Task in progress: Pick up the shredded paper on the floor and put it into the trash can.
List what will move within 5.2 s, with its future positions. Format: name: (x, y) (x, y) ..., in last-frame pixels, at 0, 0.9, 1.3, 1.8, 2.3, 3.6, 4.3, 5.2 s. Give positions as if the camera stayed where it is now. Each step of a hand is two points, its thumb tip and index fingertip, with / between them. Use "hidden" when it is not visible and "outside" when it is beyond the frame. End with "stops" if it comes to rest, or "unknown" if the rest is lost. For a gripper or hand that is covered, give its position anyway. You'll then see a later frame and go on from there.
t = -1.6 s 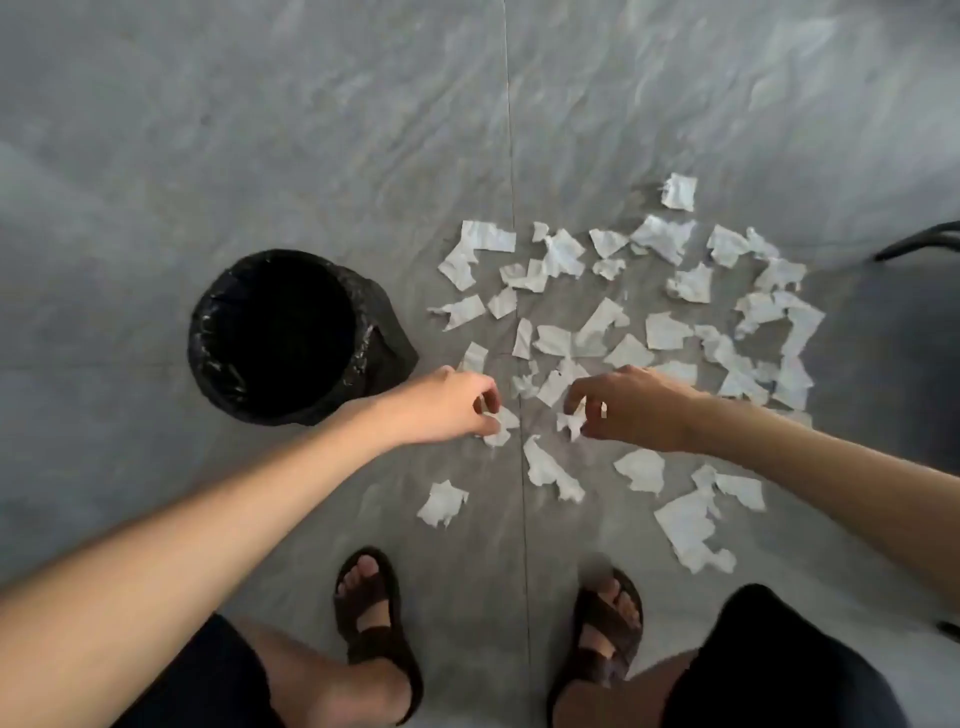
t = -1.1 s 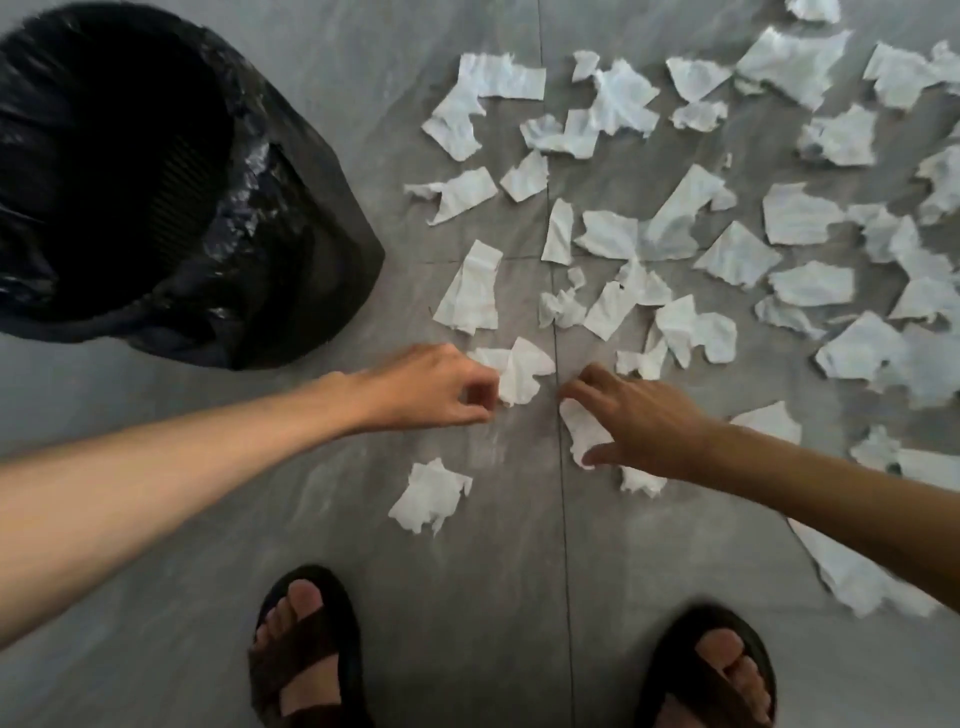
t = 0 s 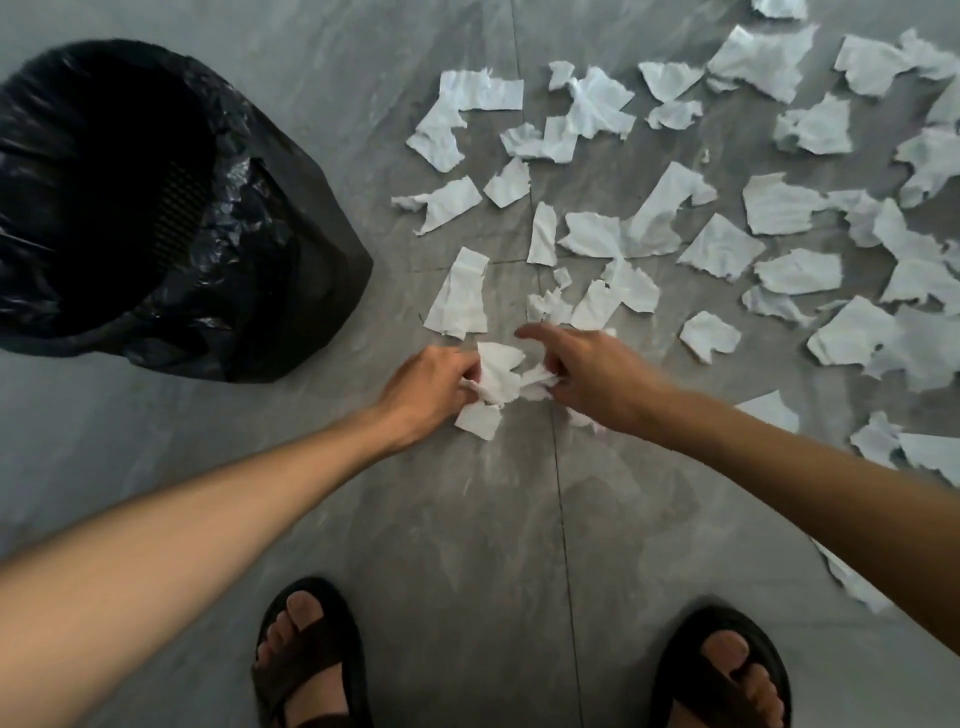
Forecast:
bunch of white paper scraps: (483, 384) (191, 33) (107, 193) (205, 257) (205, 257) hidden hidden hidden
bunch of white paper scraps: (543, 383) (460, 128) outside hidden hidden hidden hidden hidden
bunch of white paper scraps: (459, 294) (459, 294) (459, 294) (459, 294) (459, 294) (457, 227) (233, 13) (93, 221)
bunch of white paper scraps: (549, 305) (549, 305) (549, 305) (549, 305) (549, 305) (568, 261) (456, 152) hidden
left hand: (474, 394)/(472, 387) (186, 34)/(145, 10) (66, 197)/(67, 177) (8, 160)/(25, 86) (447, 428)/(449, 385) (452, 228)/(443, 197) (240, 27)/(212, 17) (323, 106)/(315, 47)
right hand: (551, 381)/(523, 331) (427, 78)/(428, 102) outside (235, 132)/(228, 118) (511, 374)/(510, 355) (577, 281)/(570, 263) (426, 168)/(425, 171) (474, 127)/(455, 124)

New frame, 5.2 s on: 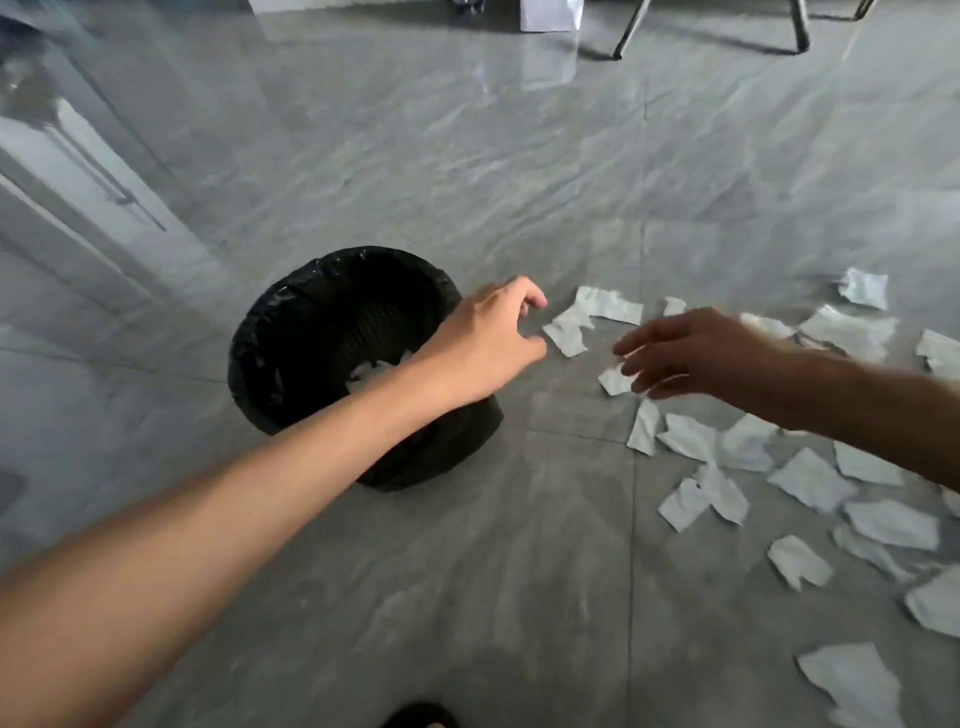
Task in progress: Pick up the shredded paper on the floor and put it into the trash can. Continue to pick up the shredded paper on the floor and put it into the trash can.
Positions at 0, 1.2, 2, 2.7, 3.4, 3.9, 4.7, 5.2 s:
bunch of white paper scraps: (689, 437) (689, 437) (710, 445) (546, 261) (382, 391) hidden hidden hidden
small white paper scrap: (723, 492) (741, 505) (796, 555) (621, 357) hidden hidden hidden hidden
bunch of white paper scraps: (850, 683) (850, 683) (850, 683) (850, 683) (850, 683) (850, 683) (884, 692) outside
left hand: (543, 339)/(544, 303) (695, 527)/(693, 516) (685, 445)/(680, 437) (488, 290)/(476, 281) (387, 329)/(397, 297) (768, 523)/(788, 500) (886, 682)/(884, 665) (949, 628)/(947, 620)
right hand: (633, 365)/(619, 359) (753, 513)/(755, 509) (807, 561)/(815, 563) (592, 345)/(598, 340) (457, 317)/(450, 300) (879, 616)/(870, 596) outside outside

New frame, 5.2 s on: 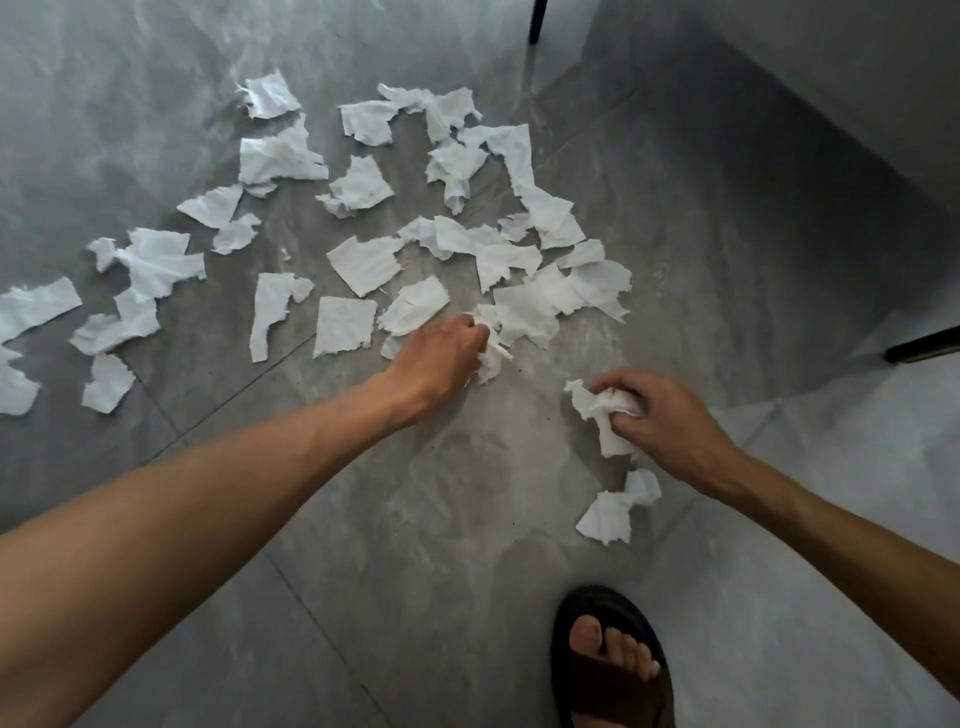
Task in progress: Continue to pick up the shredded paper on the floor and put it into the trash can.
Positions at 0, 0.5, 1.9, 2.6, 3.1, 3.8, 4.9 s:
bunch of white paper scraps: (487, 350) (457, 385) outside hidden hidden hidden hidden
bunch of white paper scraps: (607, 413) (571, 465) hidden hidden hidden hidden hidden
bunch of white paper scraps: (413, 305) (413, 305) (413, 305) (413, 305) (413, 305) (429, 302) (277, 396)
bunch of white paper scraps: (615, 507) (615, 507) (615, 507) (615, 507) (531, 455) (496, 334) (373, 357)
left hand: (475, 355)/(472, 349) (448, 382)/(438, 366) outside (200, 446)/(219, 404) (385, 425)/(399, 397) (421, 344)/(419, 308) (265, 387)/(258, 386)
right hand: (610, 418)/(590, 392) (568, 462)/(573, 459) outside (447, 483)/(420, 440) (543, 445)/(526, 433) (515, 345)/(504, 334) (395, 356)/(360, 327)

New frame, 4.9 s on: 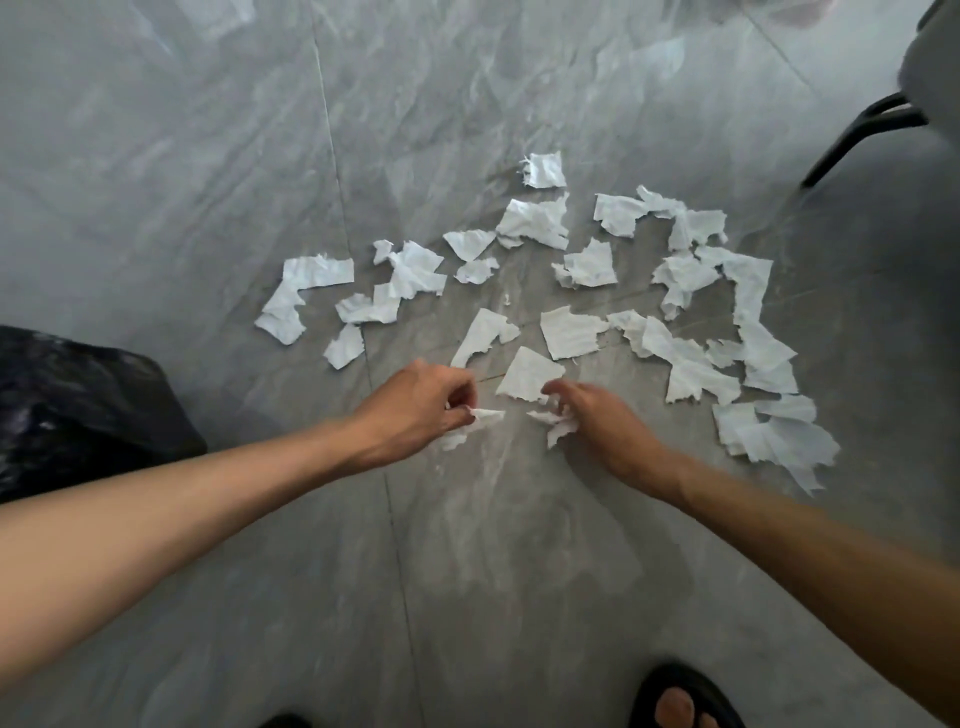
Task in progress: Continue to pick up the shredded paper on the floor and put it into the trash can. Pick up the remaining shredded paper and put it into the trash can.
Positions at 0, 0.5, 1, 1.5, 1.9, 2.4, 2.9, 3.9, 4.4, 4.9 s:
bunch of white paper scraps: (471, 423) (285, 375) outside outside hidden hidden hidden hidden hidden hidden
bunch of white paper scraps: (554, 423) (433, 388) outside hidden hidden hidden hidden hidden hidden hidden
bunch of white paper scraps: (281, 314) (281, 314) (281, 314) (281, 314) (281, 314) (286, 303) (316, 306) (192, 209) outside outside
bunch of white paper scraps: (415, 269) (415, 269) (415, 269) (415, 269) (415, 269) (415, 269) (412, 273) (323, 244) outside hidden
left hand: (469, 415)/(465, 411) (283, 372)/(274, 366) outside outside (108, 317)/(109, 276) (274, 319)/(272, 293) (309, 299)/(300, 306) (196, 197)/(184, 202) outside outside
right hand: (566, 427)/(547, 389) (459, 393)/(469, 392) outside outside (268, 268)/(255, 268) (369, 309)/(355, 306) (395, 249)/(392, 254) (305, 237)/(300, 234) outside outside

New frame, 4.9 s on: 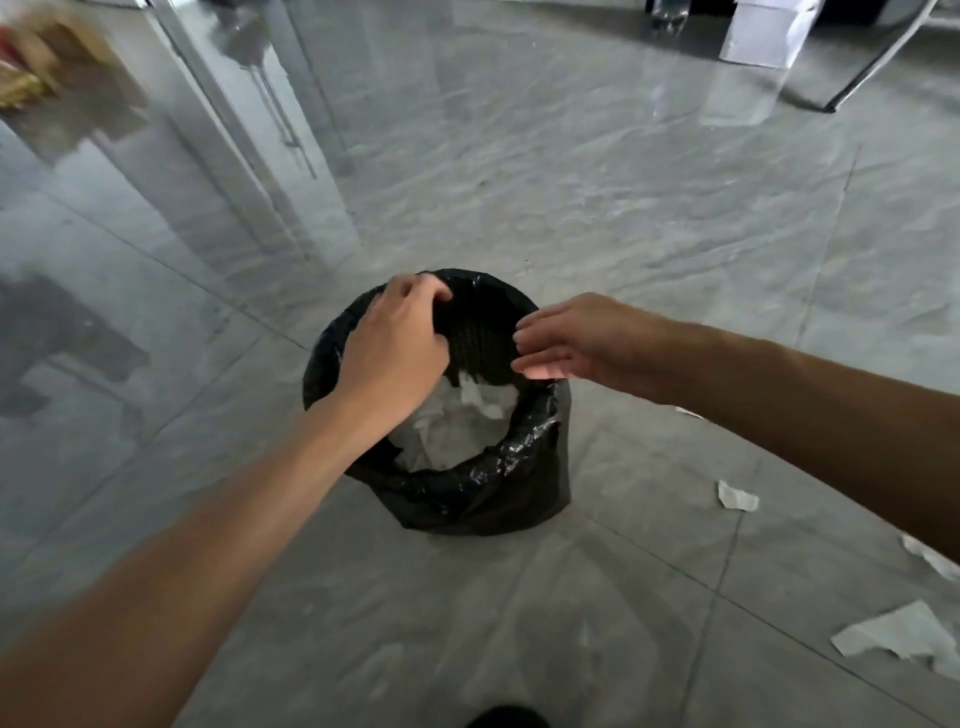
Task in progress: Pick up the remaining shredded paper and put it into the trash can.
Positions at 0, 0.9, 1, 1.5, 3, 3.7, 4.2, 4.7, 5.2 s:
white paper strip: (713, 408) (723, 412) (715, 409) (869, 512) (887, 398) (446, 419) hidden hidden hidden
bunch of white paper scraps: (900, 633) (900, 633) (900, 633) (896, 650) (828, 476) (480, 342) hidden hidden hidden
left hand: (425, 331)/(445, 291) (740, 431)/(746, 403) (746, 439)/(748, 411) (891, 531)/(916, 506) (904, 396)/(909, 397) (405, 406)/(419, 375) (657, 364)/(681, 330) outside outside
right hand: (518, 344)/(509, 341) (779, 530)/(786, 531) (836, 567)/(847, 567) (924, 669)/(925, 647) (829, 481)/(829, 481) (483, 348)/(481, 334) (740, 387)/(720, 377) outside outside

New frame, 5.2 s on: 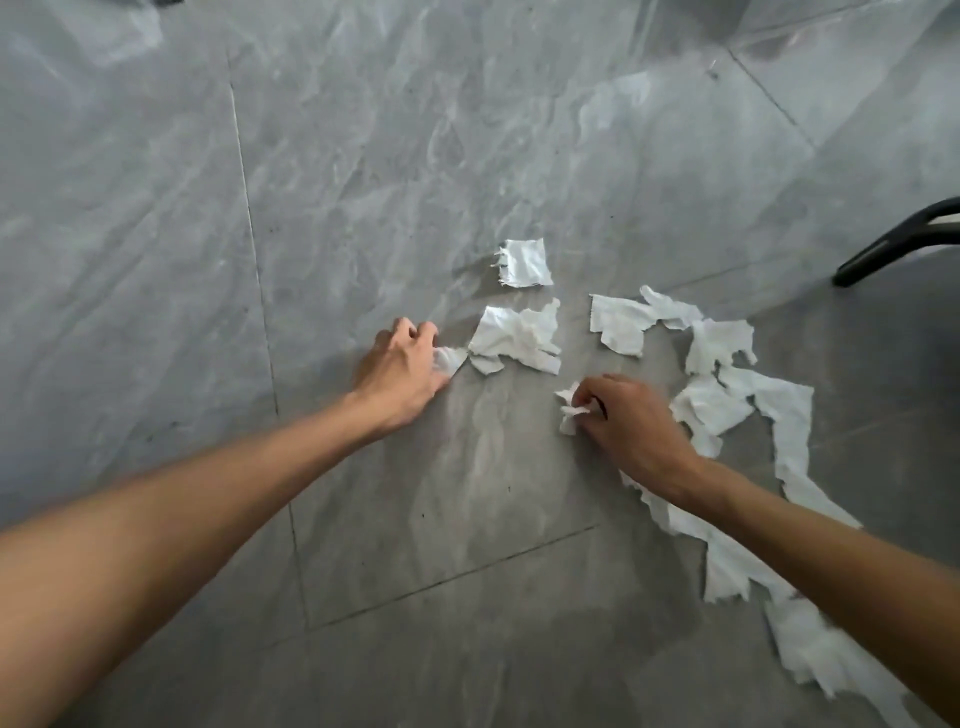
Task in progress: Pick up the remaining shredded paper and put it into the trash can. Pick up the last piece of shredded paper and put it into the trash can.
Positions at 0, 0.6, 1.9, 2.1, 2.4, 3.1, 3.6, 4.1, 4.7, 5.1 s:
bunch of white paper scraps: (516, 335) (537, 341) outside outside outside hidden hidden hidden hidden hidden
bunch of white paper scraps: (573, 407) (626, 343) outside outside outside hidden hidden hidden hidden hidden
bunch of white paper scraps: (730, 561) (730, 561) (730, 561) (730, 561) (730, 561) (730, 561) (730, 561) (754, 572) (718, 569) (699, 564)
bunch of white paper scraps: (833, 660) (833, 660) (833, 660) (833, 660) (833, 660) (833, 660) (833, 660) (883, 617) (843, 613) (861, 630)
left hand: (442, 370)/(431, 343) (529, 355)/(526, 350) outside outside outside (193, 565)/(226, 514) (722, 606)/(733, 570) (750, 599)/(761, 565) (699, 584)/(711, 553) (681, 557)/(680, 554)
right hand: (583, 413)/(577, 408) (622, 354)/(630, 346) outside outside outside (383, 533)/(366, 509) (876, 698)/(872, 649) (900, 652)/(920, 657) (849, 639)/(856, 601) (854, 651)/(855, 637)

